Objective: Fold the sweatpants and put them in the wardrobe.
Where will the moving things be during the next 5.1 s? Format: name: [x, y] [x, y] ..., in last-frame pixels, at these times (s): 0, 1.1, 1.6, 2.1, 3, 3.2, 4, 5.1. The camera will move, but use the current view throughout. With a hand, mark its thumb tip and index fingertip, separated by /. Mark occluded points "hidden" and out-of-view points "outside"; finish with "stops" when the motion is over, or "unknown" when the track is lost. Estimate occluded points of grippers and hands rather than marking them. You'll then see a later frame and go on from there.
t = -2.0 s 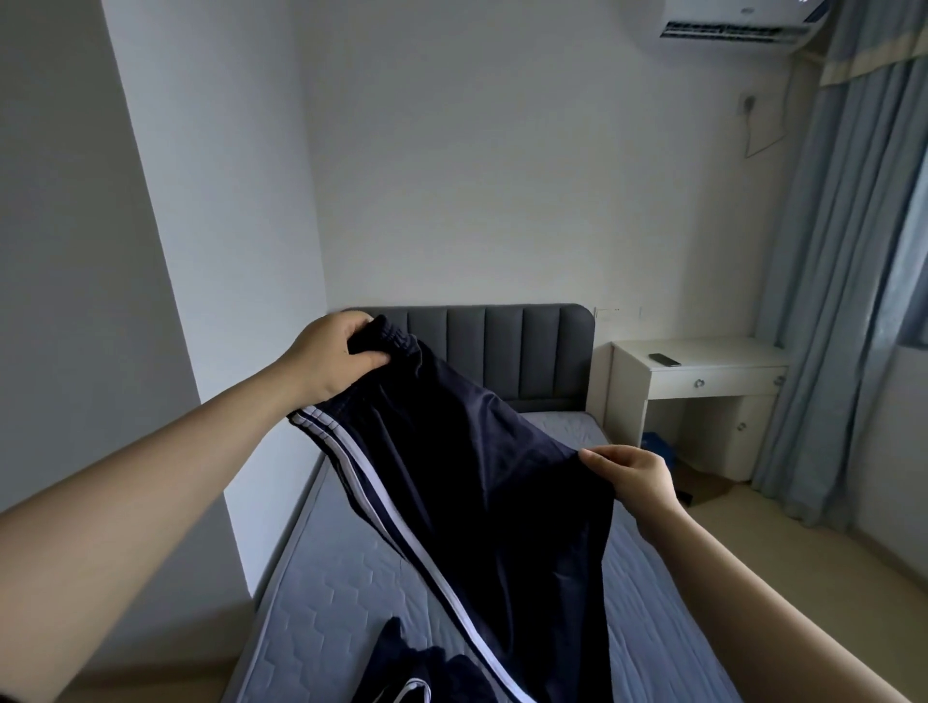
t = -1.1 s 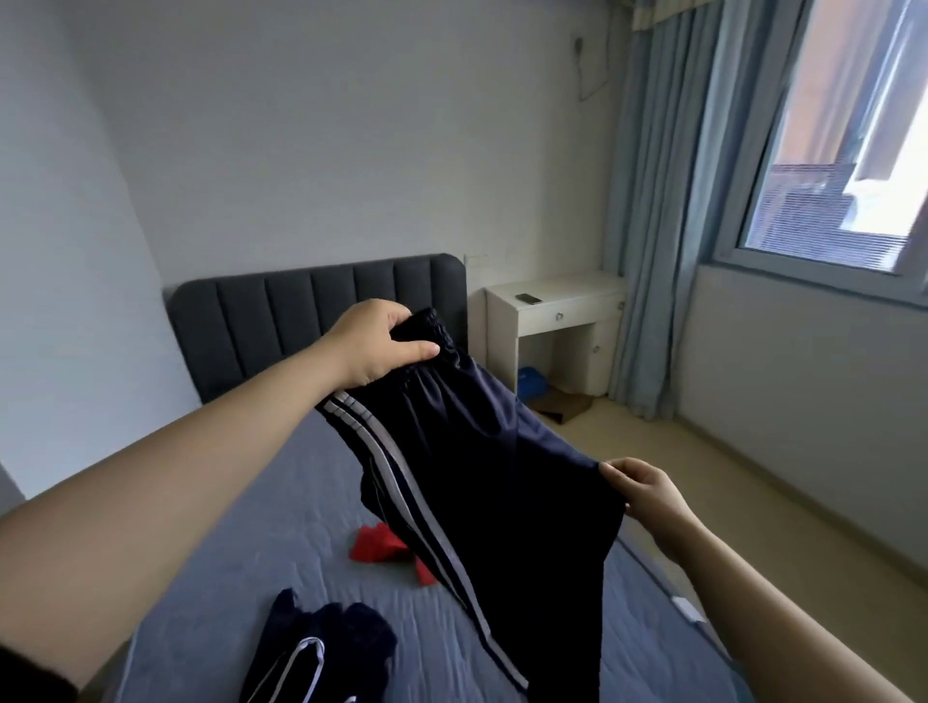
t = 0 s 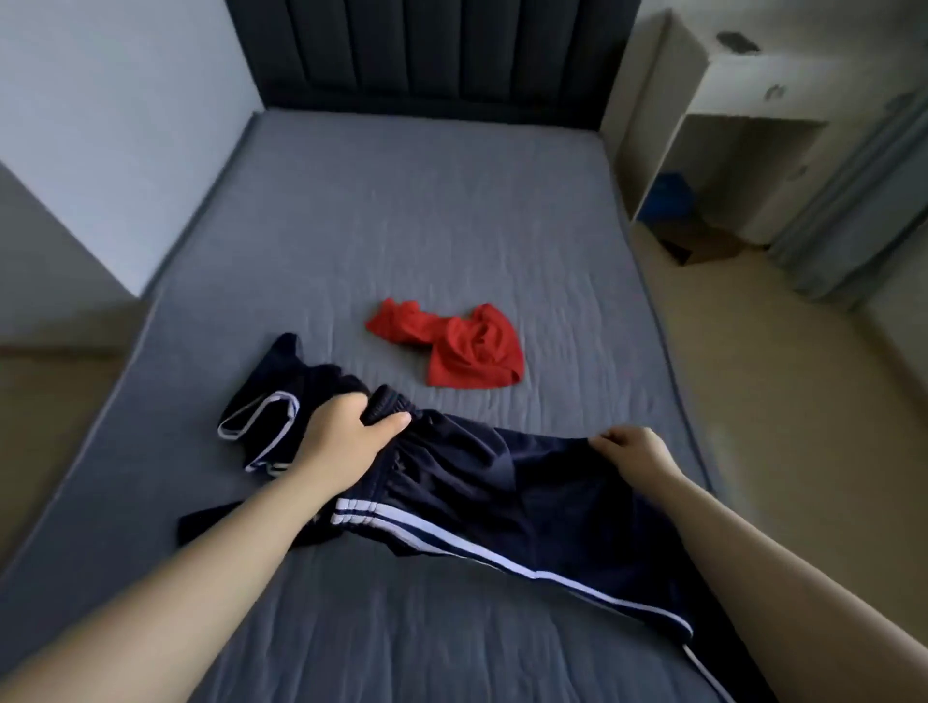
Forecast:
navy sweatpants with white side stripes: [529, 507] [261, 586] [287, 572] [303, 569] [370, 578] [410, 578] [428, 577] [463, 573]
left hand: [405, 409]/[356, 431] [104, 594]/[90, 602] [95, 626]/[91, 637] [136, 613]/[126, 598] [462, 617]/[462, 608] [487, 629]/[483, 615] [472, 637]/[470, 632] [545, 571]/[543, 532]
right hand: [590, 442]/[601, 458] [267, 517]/[277, 504] [232, 571]/[234, 543] [260, 564]/[268, 540] [553, 637]/[558, 624] [578, 644]/[576, 630] [559, 622]/[551, 613] [626, 553]/[635, 559]

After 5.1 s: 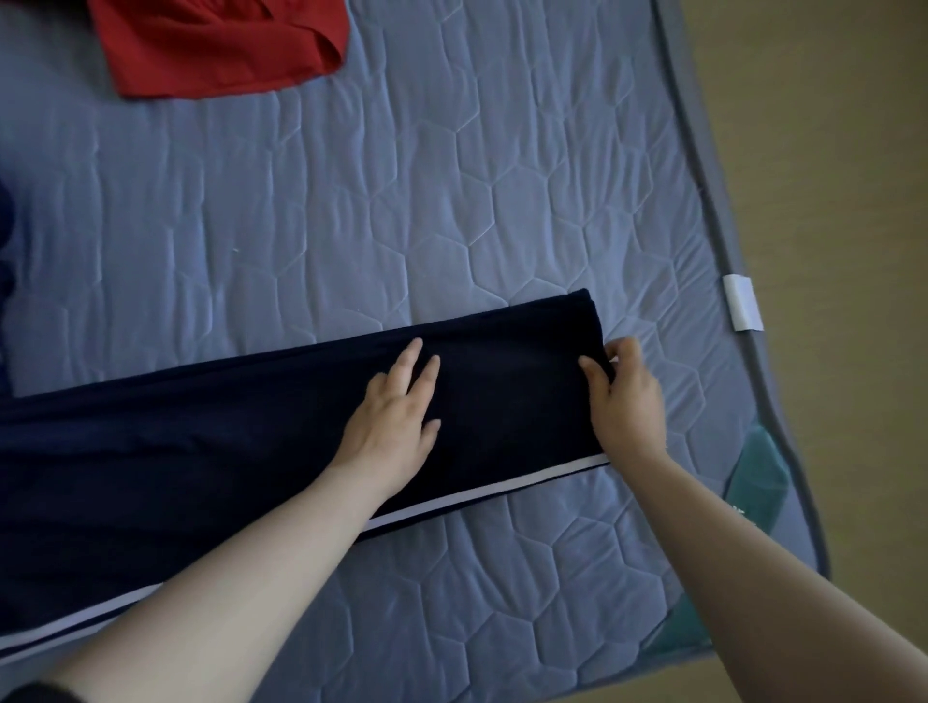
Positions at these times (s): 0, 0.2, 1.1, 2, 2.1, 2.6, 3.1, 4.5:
navy sweatpants with white side stripes: [276, 457] [287, 452] [244, 483] outside outside outside outside outside
left hand: [442, 413]/[434, 347] [447, 425]/[435, 350] [439, 453]/[433, 418] outside outside outside outside outside
right hand: [588, 354]/[602, 361] [569, 374]/[580, 386] [655, 348]/[661, 342] outside outside outside outside outside

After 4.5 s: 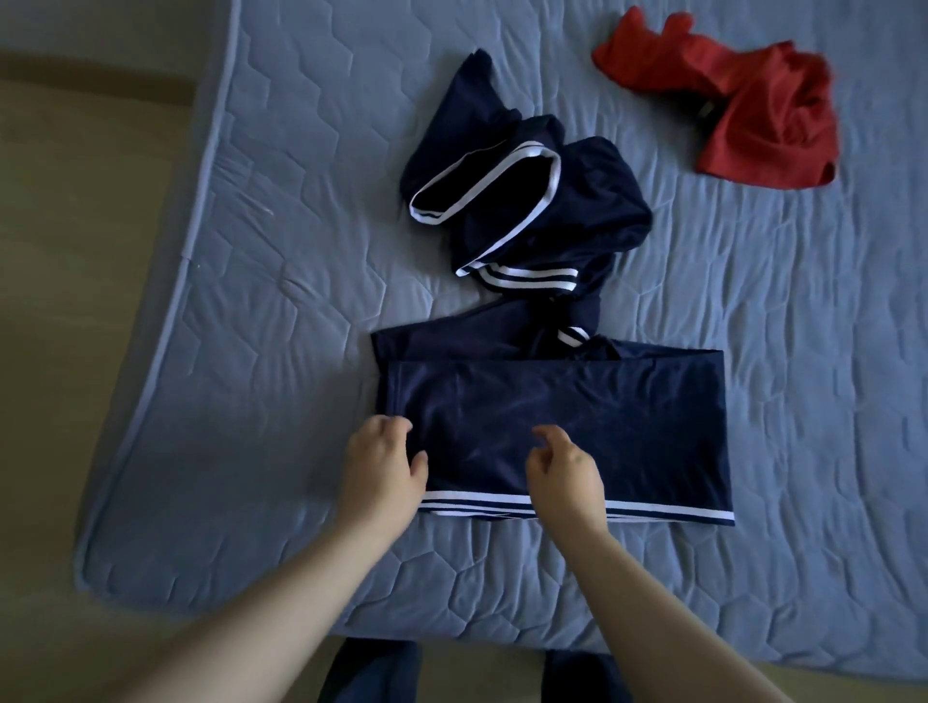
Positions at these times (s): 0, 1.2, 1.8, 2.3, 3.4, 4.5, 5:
navy sweatpants with white side stripes: [558, 428] [565, 431] [600, 414] [705, 462] [649, 430] [558, 437] [560, 447]
left hand: [420, 445]/[405, 418] [670, 450]/[650, 423] [720, 398]/[747, 360] [766, 390]/[773, 391] [572, 369]/[590, 366] [476, 439]/[472, 411] [586, 429]/[589, 407]
right hand: [541, 448]/[536, 426] [727, 447]/[727, 440] [720, 472]/[731, 483] [817, 494]/[805, 485] [656, 492]/[664, 475] [525, 481]/[530, 475] [628, 487]/[656, 475]

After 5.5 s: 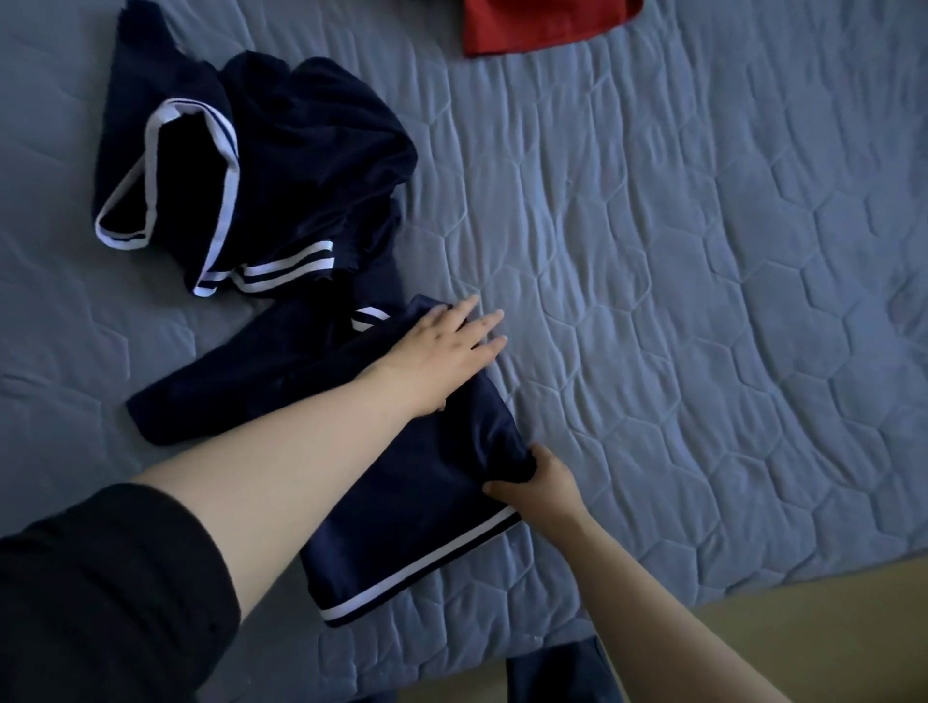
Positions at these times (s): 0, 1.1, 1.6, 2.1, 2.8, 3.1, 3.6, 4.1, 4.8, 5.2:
navy sweatpants with white side stripes: [413, 471] [541, 364] hidden hidden hidden hidden hidden hidden hidden hidden
left hand: [439, 393]/[499, 328] [418, 307]/[229, 240] unknown
right hand: [485, 485]/[507, 465] [866, 304]/[860, 204] unknown

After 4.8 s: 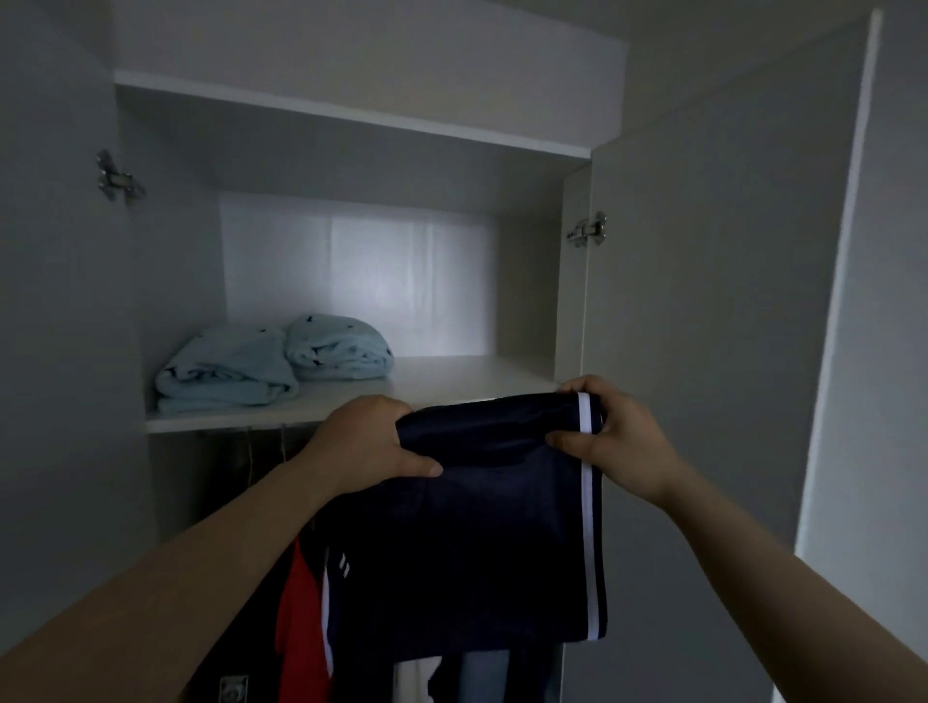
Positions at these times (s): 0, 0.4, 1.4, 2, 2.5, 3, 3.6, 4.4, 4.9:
navy sweatpants with white side stripes: [471, 525] [474, 405] [465, 382] [449, 386] [444, 392] [442, 384] [428, 370] [428, 363] [429, 360]
left hand: [447, 473]/[419, 451] [454, 348]/[439, 324] [455, 377]/[441, 365] [464, 382]/[441, 388] [468, 402]/[453, 380] [458, 387]/[449, 377] [434, 365]/[422, 368] [429, 358]/[420, 356] [444, 355]/[440, 346]
right hand: [550, 437]/[555, 403] [519, 326]/[523, 303] [508, 364]/[496, 349] [500, 397]/[495, 383] [484, 400]/[474, 376] [478, 385]/[467, 381] [453, 367]/[449, 360] [456, 354]/[461, 349] [482, 342]/[482, 340]

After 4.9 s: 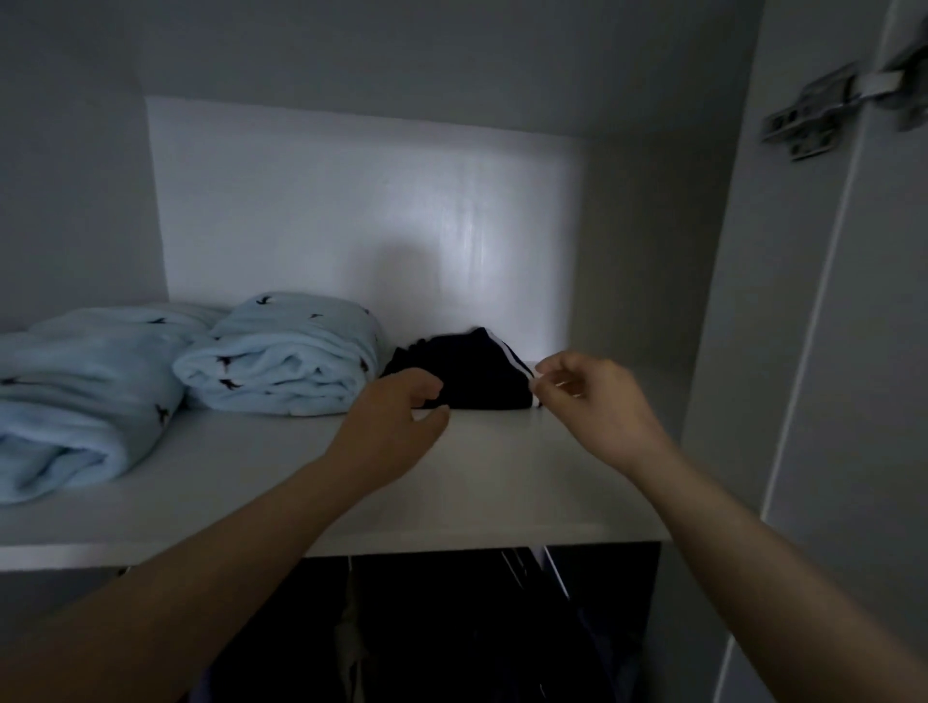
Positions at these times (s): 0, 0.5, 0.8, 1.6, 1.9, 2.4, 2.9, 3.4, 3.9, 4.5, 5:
left hand: [447, 403]/[443, 381] [528, 459]/[538, 436] outside unknown
right hand: [535, 381]/[536, 374] [640, 468]/[642, 454] outside unknown

